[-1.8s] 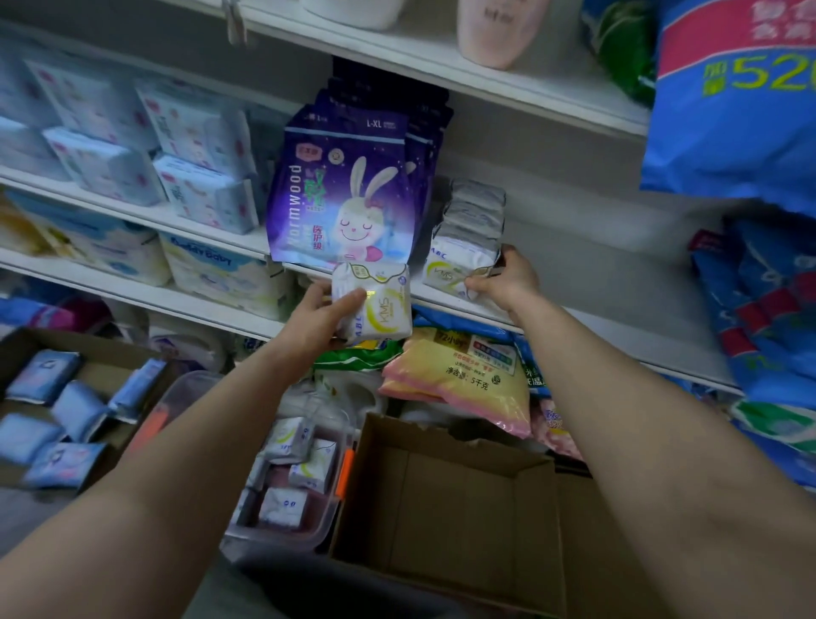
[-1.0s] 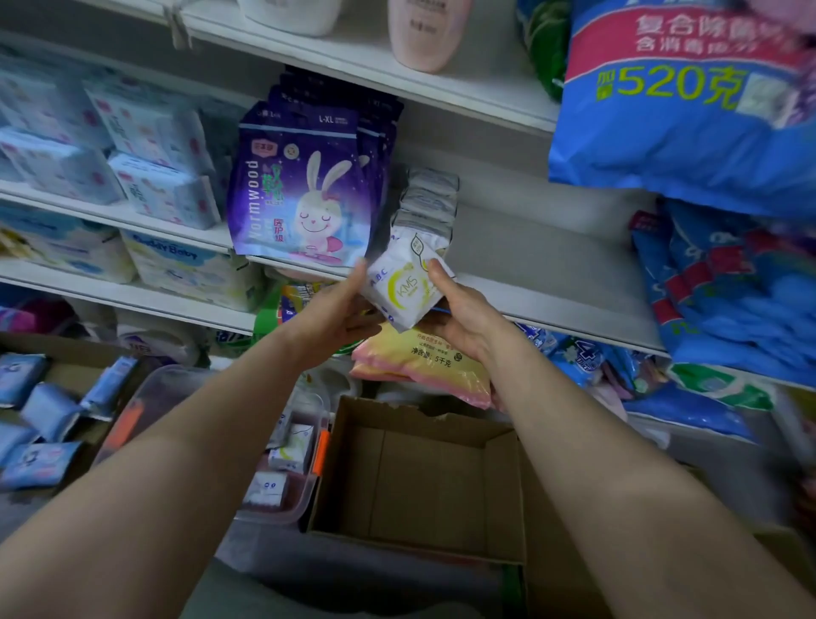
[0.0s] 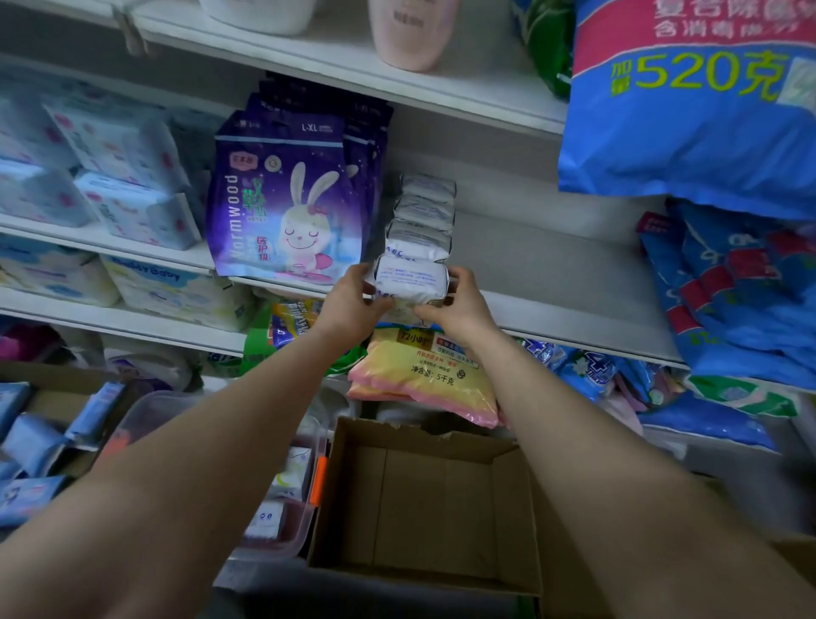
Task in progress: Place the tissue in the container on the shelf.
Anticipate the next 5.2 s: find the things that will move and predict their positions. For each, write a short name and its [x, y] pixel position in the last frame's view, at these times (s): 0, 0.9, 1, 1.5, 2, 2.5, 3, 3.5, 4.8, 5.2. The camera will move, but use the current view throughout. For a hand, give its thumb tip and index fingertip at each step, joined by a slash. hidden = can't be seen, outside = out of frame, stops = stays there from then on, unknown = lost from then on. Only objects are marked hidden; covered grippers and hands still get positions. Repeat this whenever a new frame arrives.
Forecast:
white ABC tissue pack: [418, 243] [418, 224] stops
white ABC tissue pack: [292, 472] [292, 472] [292, 472] [292, 472] [260, 450] [261, 457] [292, 433] [413, 404] [491, 264] [491, 264]
white ABC tissue pack: [269, 451] [269, 451] [269, 451] [269, 451] [269, 451] [214, 437] [210, 435] [342, 380] [395, 338] [458, 353]
left hand: [390, 298]/[371, 267] [366, 299]/[362, 275] [350, 313]/[350, 292] [229, 443]/[233, 421] [220, 467]/[184, 441] [220, 449]/[194, 439] [212, 441]/[179, 437] [345, 374]/[314, 359] [389, 318]/[373, 316] [460, 385]/[466, 329]
right hand: [414, 307]/[444, 269] [415, 312]/[440, 290] [409, 324]/[426, 304] [281, 455]/[283, 433] [263, 453]/[278, 444] [236, 458]/[273, 457] [290, 442]/[313, 422] [409, 410]/[424, 380] [497, 271]/[523, 244] [464, 317]/[449, 343]

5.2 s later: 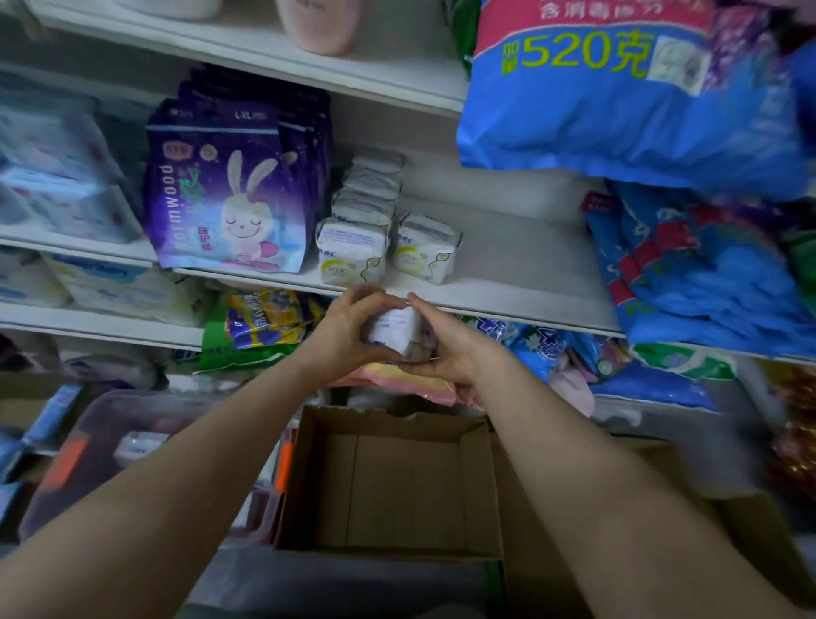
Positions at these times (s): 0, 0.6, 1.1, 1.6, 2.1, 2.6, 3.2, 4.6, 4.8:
white ABC tissue pack: [426, 248] [426, 248] [426, 248] [426, 248] [432, 226] stops
white ABC tissue pack: [400, 332] [402, 319] [429, 313] [429, 273] [421, 265] stops
white ABC tissue pack: hidden hidden hidden hidden hidden hidden hidden [208, 469] [202, 443]
white ABC tissue pack: [164, 510] [164, 510] [164, 510] [164, 510] [164, 510] [164, 510] [164, 510] [174, 476] [167, 471]
left hand: [400, 361]/[404, 307] [390, 330]/[367, 301] [413, 309]/[384, 269] [411, 300]/[397, 278] [414, 314]/[399, 270] [407, 311]/[395, 273] [222, 442]/[228, 423] [173, 470]/[161, 471] [158, 463]/[154, 463]
right hand: [403, 296]/[392, 323] [432, 328]/[422, 308] [432, 303]/[443, 286] [435, 299]/[451, 278] [427, 284]/[445, 255] [437, 283]/[461, 259] [278, 418]/[275, 408] [194, 484]/[231, 453] [201, 443]/[233, 429]

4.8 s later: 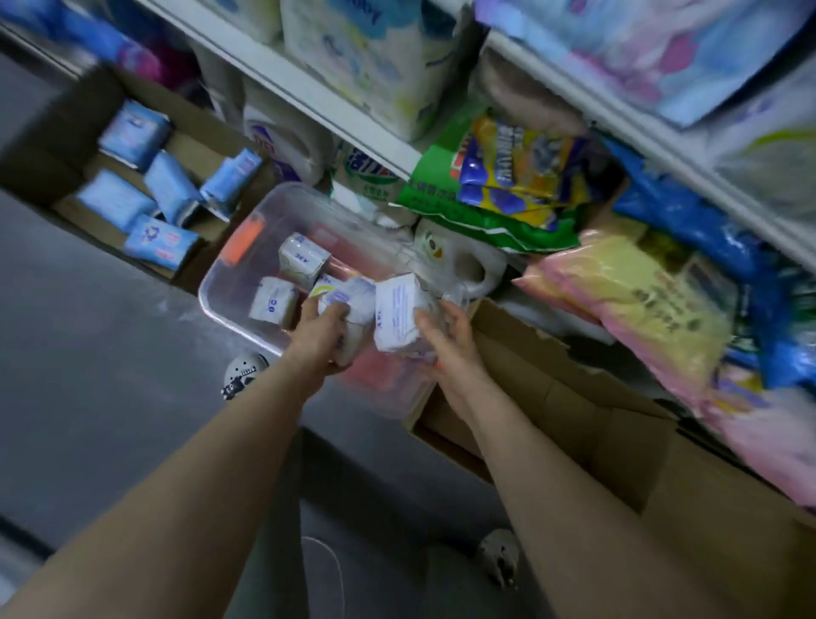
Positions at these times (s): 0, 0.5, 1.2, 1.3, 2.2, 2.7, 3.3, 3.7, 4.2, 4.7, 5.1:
white ABC tissue pack: [405, 313] [636, 343] outside outside outside outside outside stops
white ABC tissue pack: [348, 315] [526, 318] [810, 287] outside [804, 245] outside outside outside outside outside outside
left hand: [344, 304]/[333, 297] [502, 303]/[493, 286] [755, 266]/[724, 223] [793, 270]/[752, 220] [760, 231]/[726, 180] outside/[796, 240] outside outside outside outside outside
right hand: [405, 313]/[428, 303] [629, 340]/[613, 297] outside outside outside outside outside outside outside outside outside

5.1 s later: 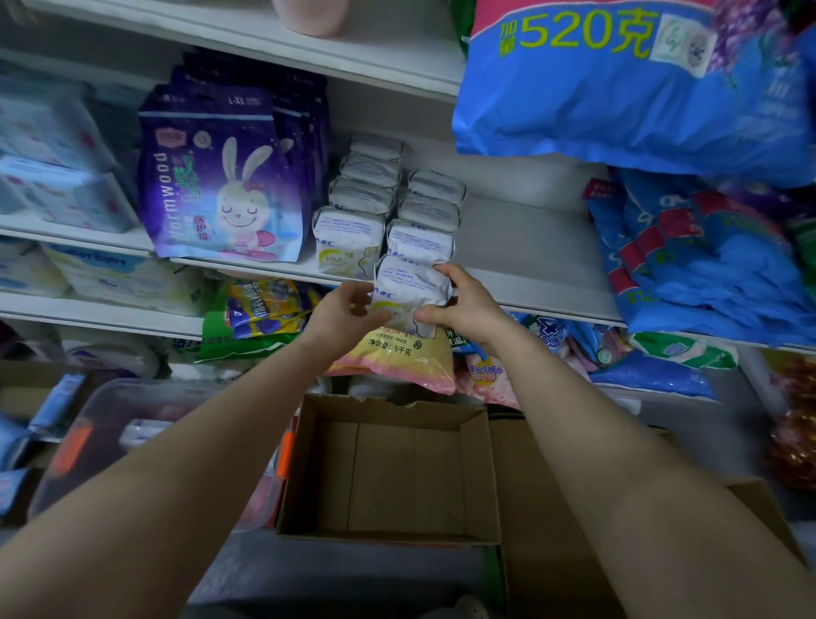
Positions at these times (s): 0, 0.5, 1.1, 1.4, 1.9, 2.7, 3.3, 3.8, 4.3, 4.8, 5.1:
white ABC tissue pack: [436, 188] [440, 175] [442, 167] stops
white ABC tissue pack: [428, 212] [435, 200] [435, 190] stops
white ABC tissue pack: [421, 243] [429, 227] [429, 216] stops
white ABC tissue pack: [411, 294] [421, 272] [423, 261] stops
white ABC tissue pack: [266, 449] [266, 449] [266, 449] [266, 449] [266, 449] [245, 455] [225, 502] [235, 489] [229, 477] [276, 412] [337, 372]
white ABC tissue pack: [118, 484] [118, 484] [118, 484] [118, 484] [118, 484] [122, 485] [143, 477] [152, 474] [150, 460] [180, 429] [256, 399]
left hand: [391, 313]/[375, 289] [401, 296]/[388, 267] [397, 305]/[388, 267] [336, 342]/[340, 317] [186, 458]/[185, 433] [146, 476]/[143, 467] [157, 474]/[146, 466] [164, 476]/[147, 462] [153, 452]/[112, 453] [165, 428]/[150, 431] [246, 409]/[229, 390]
right hand: [409, 316]/[427, 271] [427, 292]/[453, 247] [441, 284]/[471, 246] [396, 347]/[414, 314] [236, 448]/[237, 420] [237, 459]/[239, 428] [229, 487]/[237, 466] [235, 498]/[238, 453] [220, 469]/[251, 446] [284, 400]/[282, 401] [340, 389]/[350, 352]

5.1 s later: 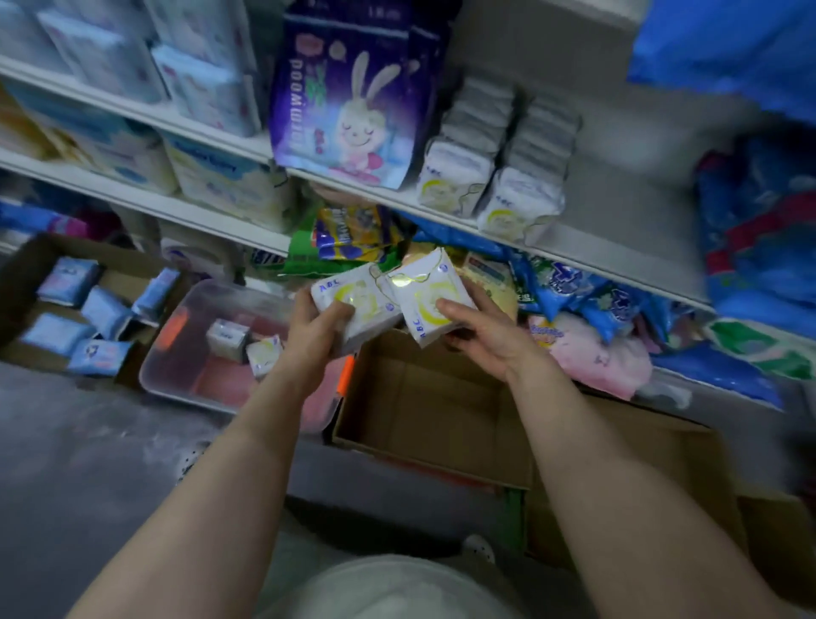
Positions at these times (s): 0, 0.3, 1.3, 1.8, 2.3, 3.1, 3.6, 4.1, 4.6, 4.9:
white ABC tissue pack: [431, 296] [522, 286] [657, 295] [667, 242] [650, 237] [639, 207] [639, 207] [639, 207] [619, 174] [605, 180]
white ABC tissue pack: [356, 306] [413, 273] [551, 249] [541, 252] [529, 259] [513, 258] [569, 282] [596, 244] [596, 220] [592, 221]
left hand: [349, 312]/[335, 293] [410, 278]/[375, 255] [557, 244]/[528, 221] [547, 248]/[516, 231] [534, 256]/[508, 237] [511, 257]/[495, 243] [555, 279]/[545, 252] [575, 276]/[566, 244] [577, 269]/[566, 225] [542, 285]/[545, 251]
right hand: [436, 310]/[445, 280] [524, 298]/[519, 290] [649, 272]/[626, 278] [663, 247]/[654, 247] [628, 246]/[628, 236] [610, 245]/[645, 219] [566, 295]/[569, 276] [582, 268]/[617, 238] [583, 241]/[621, 224] [574, 276]/[612, 261]

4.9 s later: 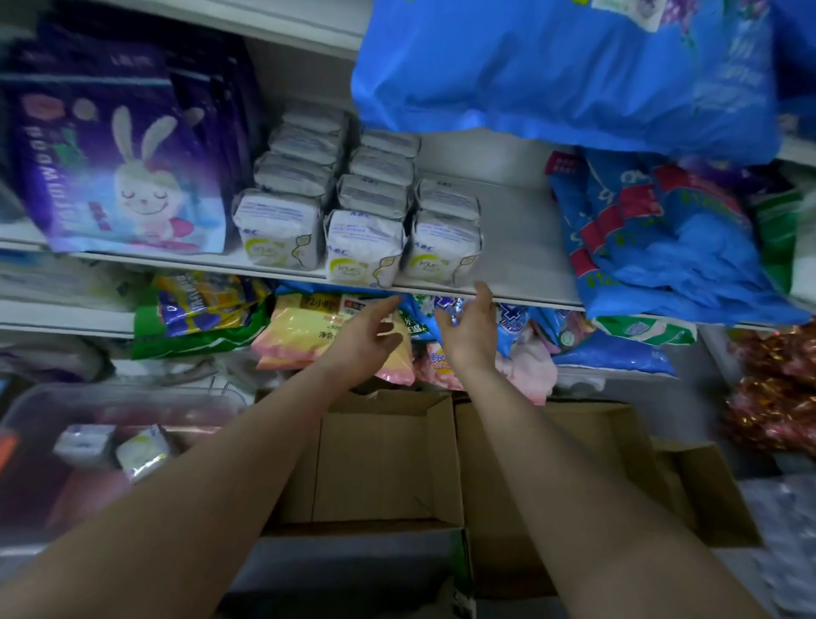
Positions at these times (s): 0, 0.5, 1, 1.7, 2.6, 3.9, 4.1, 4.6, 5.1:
white ABC tissue pack: [447, 202] [447, 202] [447, 202] [447, 202] [447, 202] [453, 172] stops
white ABC tissue pack: [442, 248] [442, 248] [442, 248] [442, 248] [442, 248] [449, 197] stops
white ABC tissue pack: [145, 452] [145, 452] [145, 452] [141, 459] [315, 396] [445, 247] stops
white ABC tissue pack: [85, 445] [85, 445] [85, 445] [96, 451] [234, 419] [375, 328] [379, 326] [444, 295] [451, 306]
left hand: [398, 333]/[398, 293] [194, 436]/[199, 408] [74, 485]/[71, 453] [96, 449]/[97, 432] [226, 415]/[226, 407] [374, 324]/[351, 302] [376, 320]/[358, 304] [441, 325]/[417, 308] [436, 325]/[406, 277]
right hand: [437, 311]/[472, 286] [248, 425]/[250, 392] [141, 462]/[152, 433] [120, 473]/[157, 464] [321, 407]/[345, 379] [447, 263]/[484, 231] [451, 252]/[478, 248] [464, 304]/[453, 302] [460, 325]/[464, 283]

